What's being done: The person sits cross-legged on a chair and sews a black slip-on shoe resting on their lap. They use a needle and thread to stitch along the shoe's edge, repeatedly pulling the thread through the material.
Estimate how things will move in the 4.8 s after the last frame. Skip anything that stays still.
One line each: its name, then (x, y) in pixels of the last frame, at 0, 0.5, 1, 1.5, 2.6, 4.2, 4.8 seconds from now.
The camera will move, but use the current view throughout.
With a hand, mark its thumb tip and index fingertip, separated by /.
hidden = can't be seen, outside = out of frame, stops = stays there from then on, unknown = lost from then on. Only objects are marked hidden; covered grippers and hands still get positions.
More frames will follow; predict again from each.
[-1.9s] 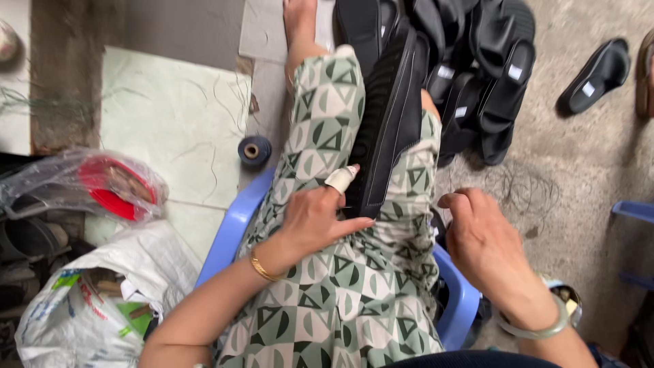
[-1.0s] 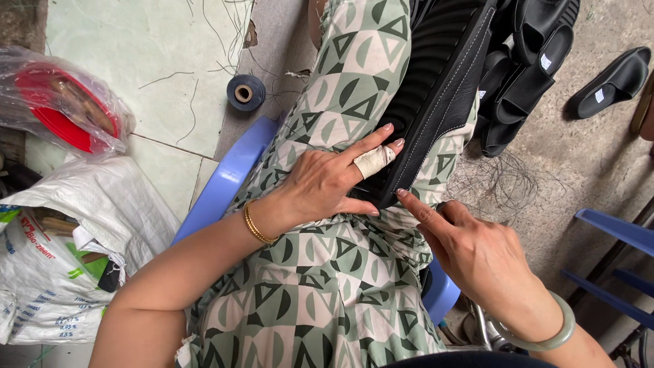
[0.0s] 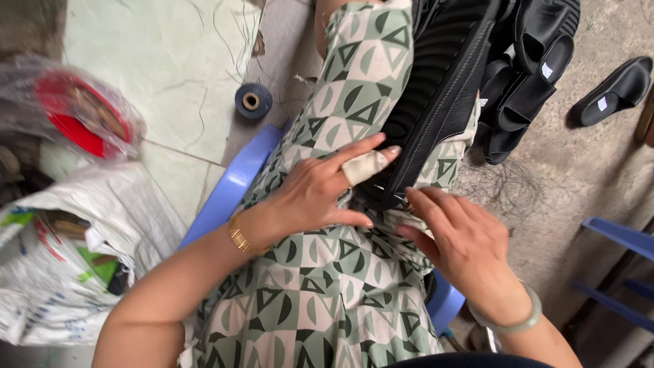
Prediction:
wooden-handled stitching awl: (407, 204) (454, 222) (448, 215) (487, 200) outside hidden (447, 204)
thin dark sewing thread: hidden (361, 237) (381, 193) (369, 184) hidden hidden hidden
left hand: (377, 232)/(393, 159) (370, 225)/(408, 188) (359, 225)/(365, 210) (327, 195)/(333, 163) (66, 160)/(61, 151) (369, 226)/(407, 151) (378, 222)/(412, 139)
right hand: (404, 229)/(409, 196) (366, 269)/(367, 228) (406, 223)/(421, 215) (501, 241)/(483, 196) outside unknown

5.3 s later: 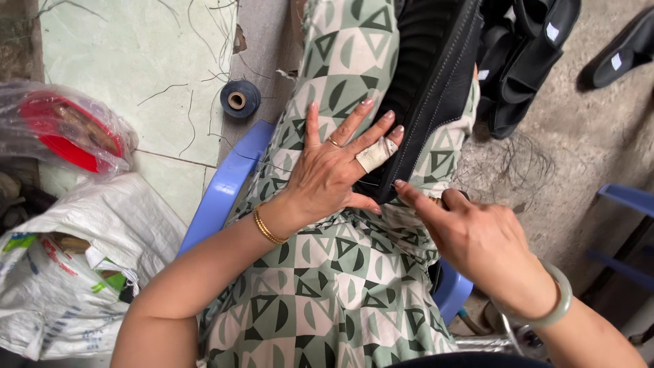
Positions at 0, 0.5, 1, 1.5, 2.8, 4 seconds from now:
black slide sandal with white stitching: (424, 92) (427, 83) (424, 101) (420, 105) (424, 108) (428, 93)
wooden-handled stitching awl: (441, 202) (408, 190) (403, 194) (481, 213) hidden (442, 198)
thin dark sewing thread: hidden (325, 195) (373, 182) (400, 189) (348, 182) hidden
left hand: (376, 219)/(402, 138) (370, 219)/(396, 140) (359, 192)/(366, 172) (384, 216)/(351, 195) (286, 150)/(302, 149) (389, 216)/(372, 131)
right hand: (437, 215)/(406, 184) (398, 209)/(403, 191) (403, 209)/(395, 175) (481, 231)/(480, 207) unknown

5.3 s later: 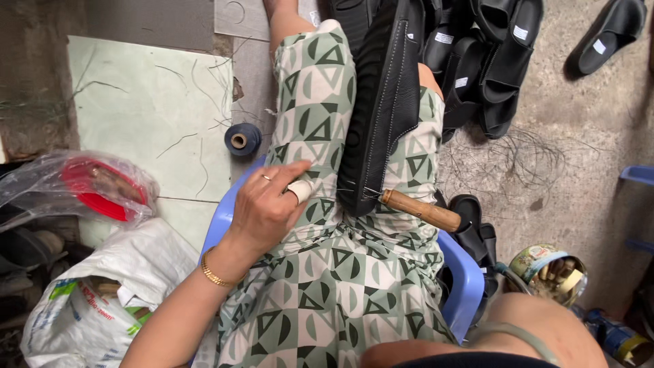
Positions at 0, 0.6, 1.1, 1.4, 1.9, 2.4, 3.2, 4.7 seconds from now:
black slide sandal with white stitching: (382, 110) (392, 110) (390, 117) (406, 123) (404, 128) (393, 126) (385, 123) (396, 121)
wooden-handled stitching awl: (417, 209) (398, 202) (445, 218) (418, 231) (415, 240) (429, 212) hidden (418, 204)
thin dark sewing thread: (342, 189) (351, 192) (356, 204) (381, 220) (373, 226) (389, 204) (333, 187) hidden
left hand: (313, 191)/(293, 203) (359, 212)/(347, 176) (363, 247)/(338, 232) (378, 229)/(360, 170) (371, 227)/(357, 183) (376, 233)/(355, 174) (240, 149)/(252, 148) (376, 229)/(353, 160)

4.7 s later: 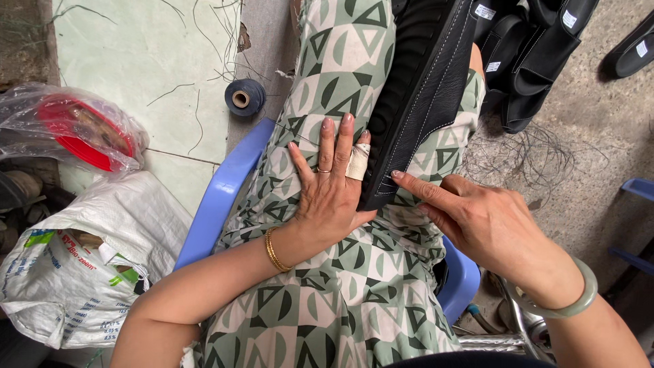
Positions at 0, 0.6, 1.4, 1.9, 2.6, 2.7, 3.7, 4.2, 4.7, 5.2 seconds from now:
black slide sandal with white stitching: (421, 97) (419, 84) (420, 93) (413, 102) (413, 98) (411, 98) (411, 98) (411, 98) (411, 98) (409, 104)
wooden-handled stitching awl: (434, 196) (400, 187) (402, 185) (420, 192) (470, 224) (459, 218) (452, 207) (449, 202) (529, 216) (472, 34)
thin dark sewing thread: hidden hidden (360, 167) (361, 180) (397, 189) (366, 191) (447, 177) (416, 185) (382, 199) (353, 210)
left hand: (382, 215)/(367, 139) (376, 213)/(365, 143) (353, 184)/(372, 165) (355, 193)/(359, 150) (383, 209)/(372, 177) (364, 242)/(357, 206) (303, 338)/(297, 297) (349, 189)/(358, 194) outside/(260, 11) (387, 204)/(360, 147)
right hand: (426, 215)/(402, 176) (398, 201)/(392, 160) (403, 199)/(402, 164) (407, 203)/(403, 164) (483, 240)/(466, 227) (451, 222)/(463, 244) (549, 164)/(548, 172) (432, 205)/(435, 191) (551, 182)/(537, 184) (425, 52)/(447, 37)

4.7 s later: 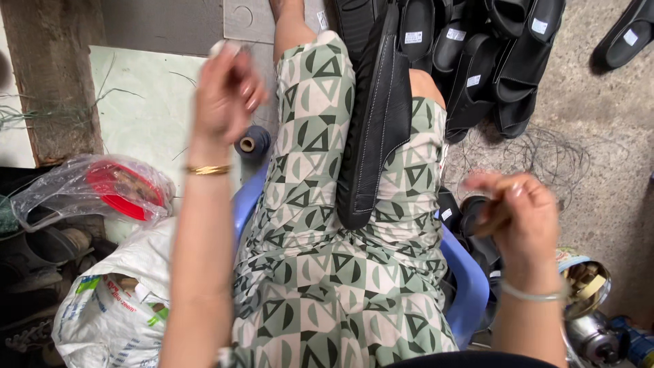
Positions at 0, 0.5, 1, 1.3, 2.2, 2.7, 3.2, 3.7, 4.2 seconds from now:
black slide sandal with white stitching: (376, 123) (372, 134) (356, 188) (357, 184) (366, 171) (362, 190) (359, 188) (363, 184) (369, 180)
wooden-handled stitching awl: (493, 220) (401, 75) (440, 190) (389, 254) (392, 254) (370, 267) (363, 254) (378, 258) (378, 257)
thin dark sewing thread: (362, 219) (340, 232) (321, 244) hidden hidden hidden (331, 241) (332, 252) (334, 245)
left hand: (225, 56)/(237, 83) (371, 224)/(338, 176) (297, 253)/(291, 246) (303, 255)/(301, 192) (344, 280)/(353, 192) (337, 281)/(340, 208) (327, 258)/(333, 235) (326, 268)/(293, 266) (340, 259)/(321, 257)
right hand: (505, 186)/(494, 189) (364, 95)/(384, 79) (424, 210)/(427, 193) (387, 277)/(360, 244) (391, 276)/(365, 244) (339, 322)/(366, 321) (361, 276)/(363, 251) (371, 273)/(363, 226) (372, 263)/(365, 236)

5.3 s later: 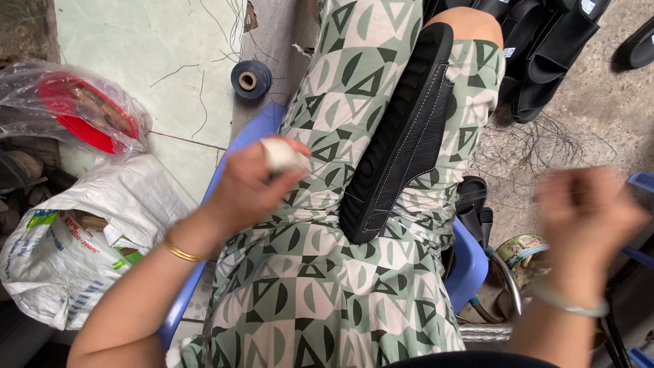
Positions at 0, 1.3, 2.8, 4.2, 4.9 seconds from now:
black slide sandal with white stitching: (401, 135) (408, 127) (412, 125) (409, 138) (409, 138)
wooden-handled stitching awl: (577, 192) (435, 215) (403, 207) (447, 207) (548, 198)
thin dark sewing thread: (353, 197) hidden (368, 194) (366, 207) (366, 184)
left hand: (306, 172)/(305, 166) (363, 250)/(393, 146) (344, 237)/(327, 244) (335, 225)/(305, 222) (285, 107)/(300, 116)
right hand: (547, 187)/(550, 192) (423, 240)/(401, 202) (403, 219)/(401, 190) (431, 223)/(430, 221) (526, 201)/(538, 168)

